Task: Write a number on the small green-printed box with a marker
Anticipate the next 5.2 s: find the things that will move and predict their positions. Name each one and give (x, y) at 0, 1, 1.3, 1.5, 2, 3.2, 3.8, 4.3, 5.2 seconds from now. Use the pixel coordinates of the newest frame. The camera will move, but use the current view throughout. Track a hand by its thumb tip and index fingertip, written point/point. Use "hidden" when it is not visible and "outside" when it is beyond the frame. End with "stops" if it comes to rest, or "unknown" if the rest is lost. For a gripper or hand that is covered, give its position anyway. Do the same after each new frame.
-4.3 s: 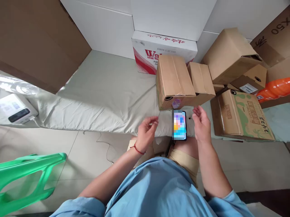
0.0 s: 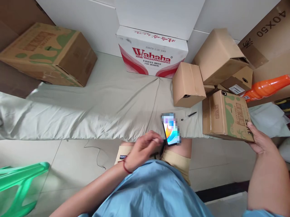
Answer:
green-printed cardboard box marked 2422: (227, 116) (257, 142) (180, 128) (136, 129) (131, 128) stops
marker pen: (192, 114) (192, 114) (192, 114) (192, 114) (192, 114) (125, 94) (115, 98) (119, 97) (110, 101)
left hand: (159, 138)/(162, 142) (235, 198)/(240, 180) (146, 205)/(155, 185) (95, 205)/(102, 175) (94, 152)/(103, 149) (137, 141)/(142, 126) stops

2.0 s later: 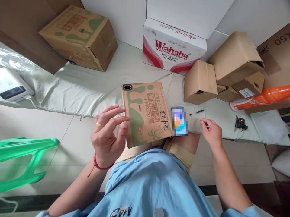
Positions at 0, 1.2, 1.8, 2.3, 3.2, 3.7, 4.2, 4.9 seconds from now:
green-printed cardboard box marked 2422: (147, 114) (147, 114) (147, 114) (147, 114) (147, 114) (147, 114) (147, 110) (150, 98)
marker pen: (200, 111) (156, 77) (142, 82) (145, 81) (138, 84) (184, 91) (179, 117) (180, 123)
left hand: (124, 122)/(131, 122) (155, 123)/(158, 111) (154, 122)/(158, 111) (154, 122)/(157, 110) (155, 123)/(158, 111) (115, 118)/(118, 116) (131, 134)/(130, 136) (138, 143)/(118, 115)
right hand: (202, 122)/(198, 121) (135, 78)/(140, 79) (129, 84)/(131, 89) (134, 81)/(138, 87) (125, 81)/(128, 87) (177, 83)/(175, 86) (169, 115)/(173, 116) (165, 123)/(174, 118)

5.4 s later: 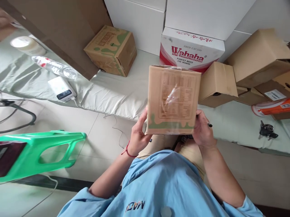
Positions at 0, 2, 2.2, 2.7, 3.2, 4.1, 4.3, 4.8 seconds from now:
green-printed cardboard box marked 2422: (173, 100) (160, 103) (157, 102) (148, 110) (165, 109) (173, 106) stops
marker pen: (209, 125) (208, 114) (199, 114) (198, 122) (200, 116) (228, 117) stops
black smartphone: (184, 112) (184, 112) (184, 112) (184, 112) (184, 112) (184, 112) (184, 112) (231, 126)
right hand: (200, 114)/(194, 118) (199, 103)/(193, 105) (190, 110)/(192, 109) (186, 121)/(194, 124) (190, 114)/(193, 107) (208, 140)/(202, 144) (203, 138)/(200, 141) (227, 152)/(224, 156)

